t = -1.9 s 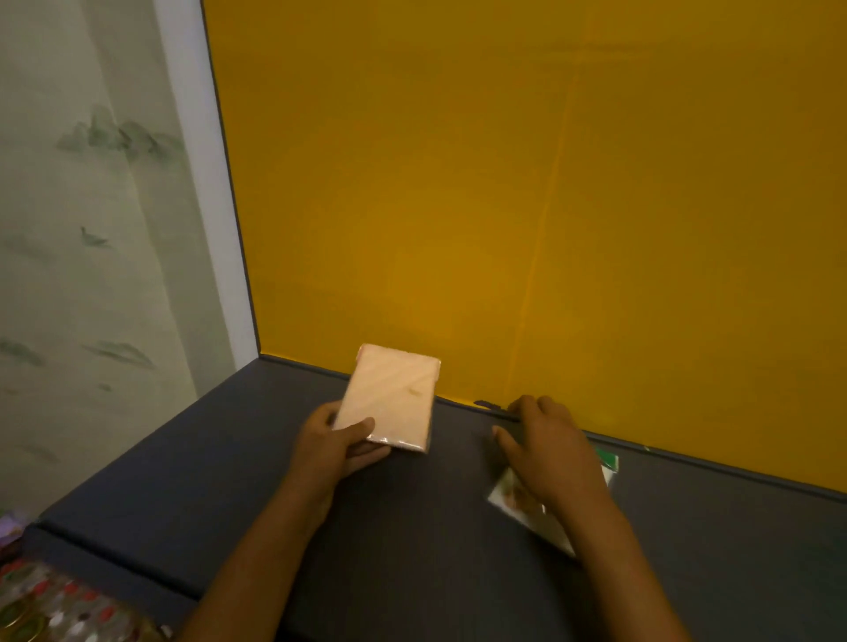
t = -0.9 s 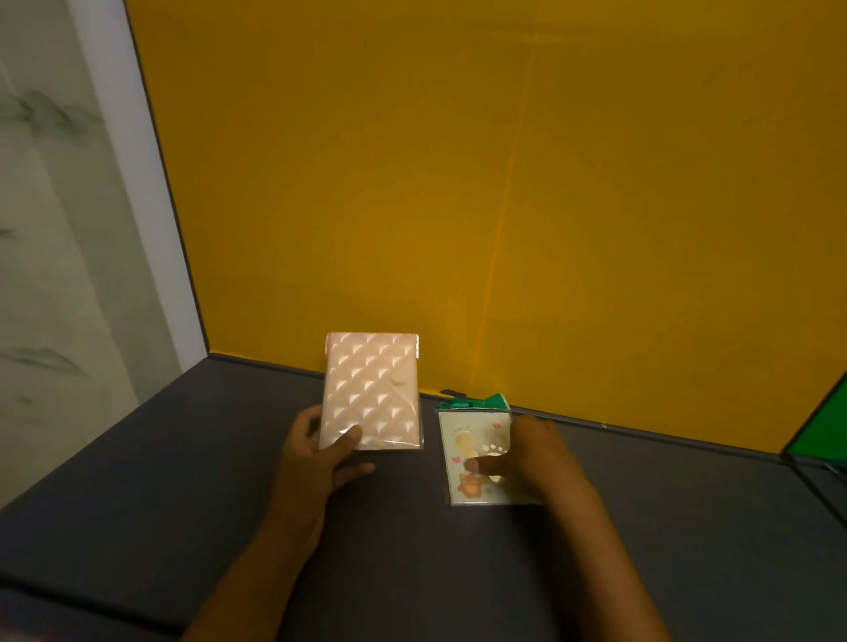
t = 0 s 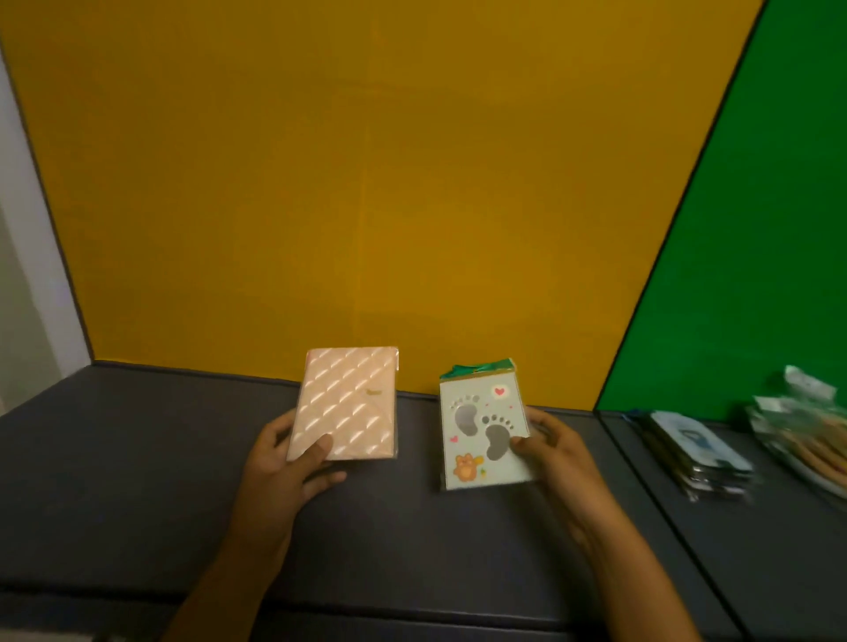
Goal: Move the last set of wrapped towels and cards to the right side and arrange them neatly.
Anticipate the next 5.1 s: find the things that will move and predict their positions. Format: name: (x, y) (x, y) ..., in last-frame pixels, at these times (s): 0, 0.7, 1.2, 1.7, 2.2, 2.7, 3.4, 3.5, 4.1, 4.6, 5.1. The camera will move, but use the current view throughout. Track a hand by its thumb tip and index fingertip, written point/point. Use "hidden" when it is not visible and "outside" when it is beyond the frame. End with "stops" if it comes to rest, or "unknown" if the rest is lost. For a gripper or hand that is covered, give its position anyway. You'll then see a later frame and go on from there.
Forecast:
pink quilted packet: (347, 404) (630, 464) (775, 445) outside outside outside outside outside outside outside outside
footprint card packet: (484, 428) outside outside outside outside outside outside outside outside outside outside
left hand: (328, 438)/(311, 410) (701, 539)/(649, 475) outside/(793, 437) outside outside outside outside outside outside outside outside
right hand: (510, 441)/(508, 414) outside outside outside outside outside outside outside outside outside outside

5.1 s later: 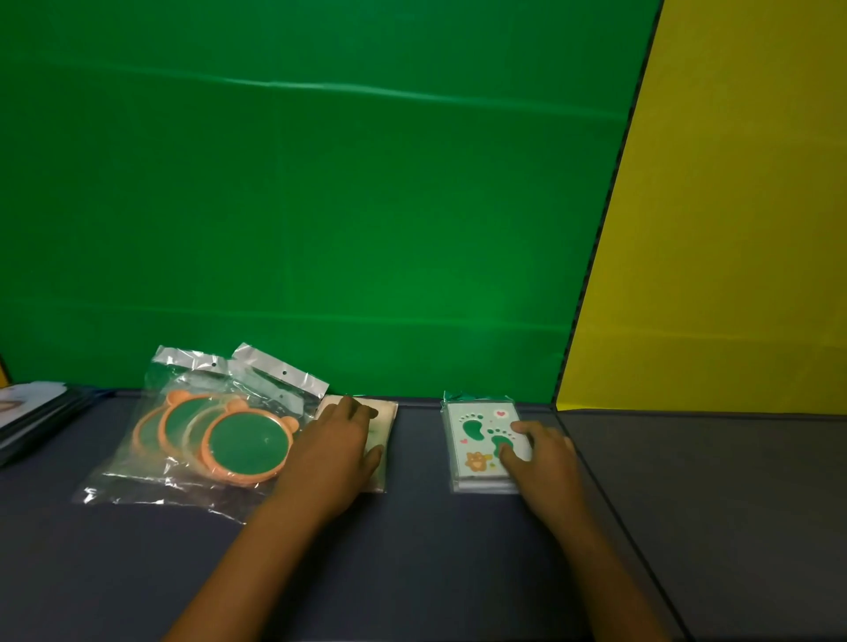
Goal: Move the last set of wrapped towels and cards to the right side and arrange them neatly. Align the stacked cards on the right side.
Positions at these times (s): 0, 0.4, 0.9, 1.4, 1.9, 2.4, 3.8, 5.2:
stack of cartoon character cards: (26, 416) (26, 416) (26, 416) (26, 416) (26, 416) (20, 425) (47, 377) (28, 375)
left hand: (384, 440)/(377, 402) (333, 438)/(330, 399) (31, 516)/(40, 466) outside outside outside outside outside
right hand: (502, 442)/(513, 423) (459, 429)/(469, 398) (202, 470)/(232, 423) outside outside/(12, 350) outside/(15, 418) (22, 409)/(31, 358) (2, 396)/(23, 362)

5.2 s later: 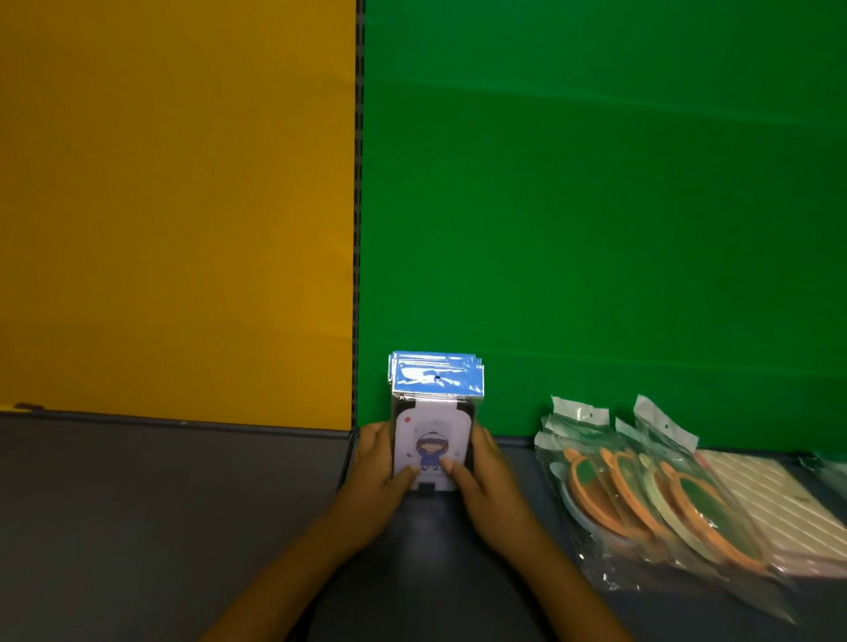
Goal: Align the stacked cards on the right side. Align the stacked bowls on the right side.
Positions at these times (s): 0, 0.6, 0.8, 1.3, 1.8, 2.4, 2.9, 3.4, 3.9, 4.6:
stack of cartoon character cards: (433, 426) (404, 475) (396, 485) (398, 493) stops
bagged orange bear-eared bowls: (651, 500) (651, 500) (651, 500) (651, 500) (630, 491) (601, 475) (586, 467) (566, 454) (548, 450) (576, 458)
left hand: (416, 459)/(408, 416) (386, 483)/(381, 484) (383, 484)/(371, 495) (376, 466)/(364, 437) (574, 519)/(523, 483) (711, 501)/(568, 458) (641, 483)/(599, 478) (596, 471)/(604, 473) (600, 503)/(611, 479) (652, 513)/(608, 461)
right hand: (446, 454)/(448, 415) (418, 477)/(419, 475) (414, 480)/(417, 483) (459, 496)/(479, 467) (749, 520)/(755, 507) (673, 499)/(695, 488) (660, 498)/(661, 498) (620, 465)/(613, 466) (623, 478)/(629, 395) (647, 513)/(652, 458)

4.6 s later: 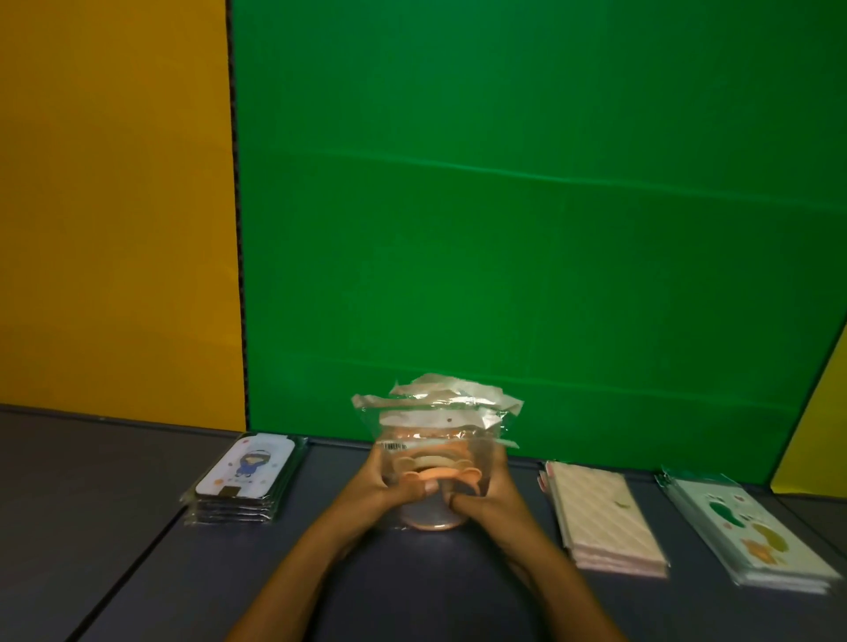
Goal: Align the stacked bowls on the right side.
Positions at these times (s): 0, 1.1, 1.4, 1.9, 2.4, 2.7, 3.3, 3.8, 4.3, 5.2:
bagged orange bear-eared bowls: (435, 463) (439, 461) (436, 460) (434, 461) (401, 436) (418, 454) (433, 475) stops
left hand: (436, 495)/(424, 455) (432, 489)/(442, 446) (433, 486)/(448, 450) (422, 491)/(429, 473) (404, 459)/(418, 445) (415, 451)/(414, 462) (421, 446)/(420, 475) (425, 447)/(414, 469) (406, 428)/(384, 455) (486, 459)/(463, 419)
right hand: (454, 502)/(464, 454) (444, 490)/(444, 460) (429, 485)/(438, 457) (439, 500)/(448, 457) (414, 447)/(450, 418) (433, 460)/(440, 475) (456, 456)/(457, 474) (454, 471)/(452, 479) (466, 468)/(464, 480) (573, 490)/(597, 456)

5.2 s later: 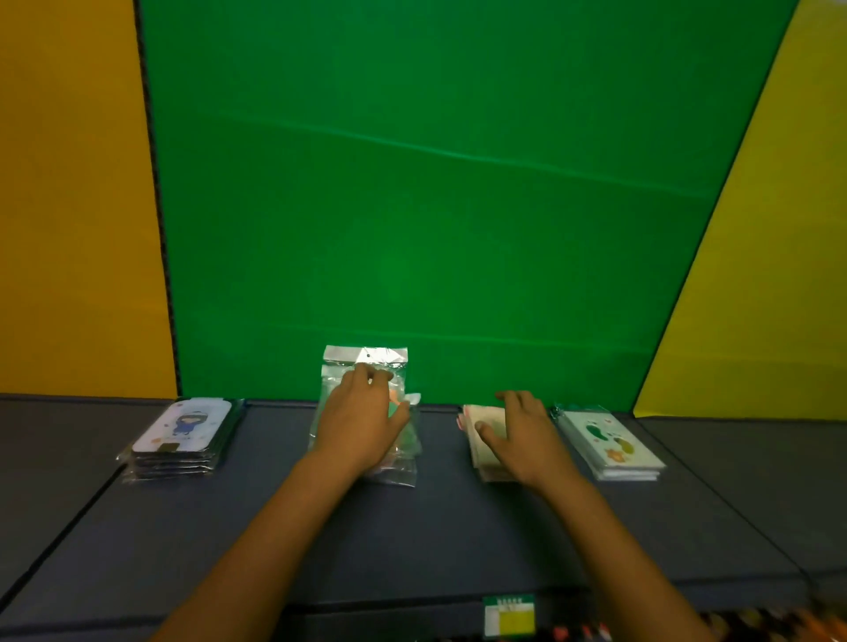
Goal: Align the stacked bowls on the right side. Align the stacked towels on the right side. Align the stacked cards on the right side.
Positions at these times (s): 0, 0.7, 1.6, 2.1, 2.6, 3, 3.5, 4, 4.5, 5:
pink quilted packet: (487, 434) (514, 435) (511, 403) (505, 403) (499, 398) (486, 438) (479, 444) (455, 448) stops
footprint card packet: (610, 441) (610, 441) (610, 441) (610, 441) (610, 441) (610, 441) (610, 441) (593, 433) (596, 439) (594, 429)
stack of pink quilted packets: (487, 442) (513, 440) (508, 398) (503, 398) (497, 395) (485, 443) (479, 450) (454, 454) stops
stack of footprint card packets: (609, 446) (609, 446) (609, 446) (609, 446) (609, 446) (609, 446) (609, 446) (591, 442) (595, 445) (592, 432)
left hand: (407, 396)/(389, 367) (500, 434)/(480, 434) (508, 417)/(490, 393) (503, 413)/(483, 387) (488, 422)/(485, 396) (474, 439)/(462, 457) (476, 445)/(462, 453) (558, 412)/(535, 392) (605, 438)/(590, 443) (599, 436)/(584, 418)
right hand: (478, 417)/(498, 391) (520, 425)/(524, 429) (523, 428)/(523, 394) (522, 426)/(520, 395) (534, 420)/(522, 403) (527, 445)/(531, 457) (519, 446)/(523, 460) (598, 423)/(600, 401) (616, 439)/(617, 427) (622, 420)/(613, 408)

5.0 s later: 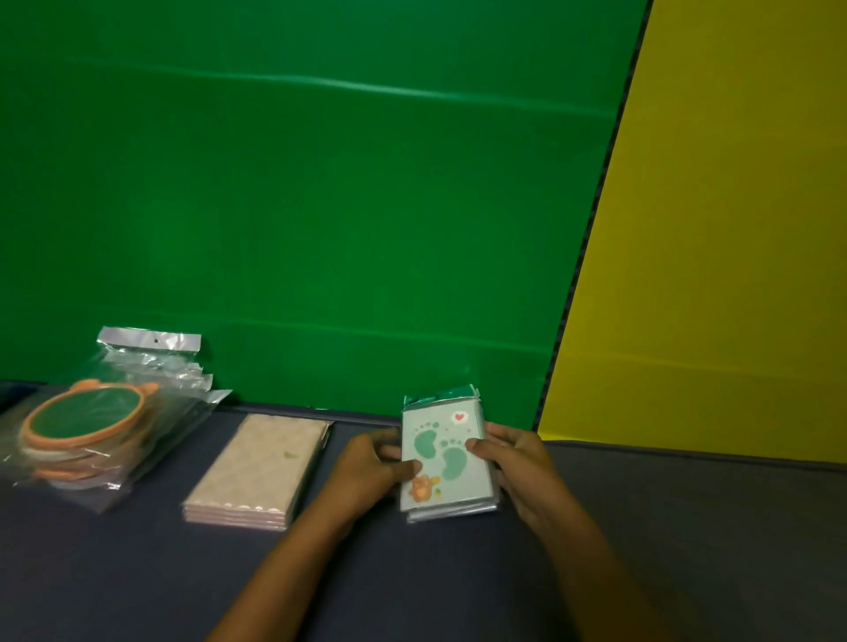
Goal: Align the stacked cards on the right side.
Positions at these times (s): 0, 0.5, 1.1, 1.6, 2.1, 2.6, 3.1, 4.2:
footprint card packet: (443, 454) (446, 436) (452, 434) (448, 435) (434, 423) (448, 453) (445, 475) (445, 479)
stack of footprint card packets: (445, 458) (448, 426) (454, 424) (451, 424) (434, 415) (450, 460) (445, 484) (445, 488)
left hand: (417, 467)/(412, 439) (426, 431)/(421, 404) (432, 444)/(428, 419) (428, 450)/(423, 414) (427, 450)/(418, 417) (429, 465)/(420, 474) (431, 479)/(407, 493) (425, 476)/(401, 500)
right hand: (467, 447)/(468, 429) (468, 461)/(475, 415) (463, 464)/(472, 418) (458, 460)/(464, 426) (463, 449)/(470, 404) (468, 468)/(484, 468) (467, 489)/(484, 506) (467, 498)/(482, 512)

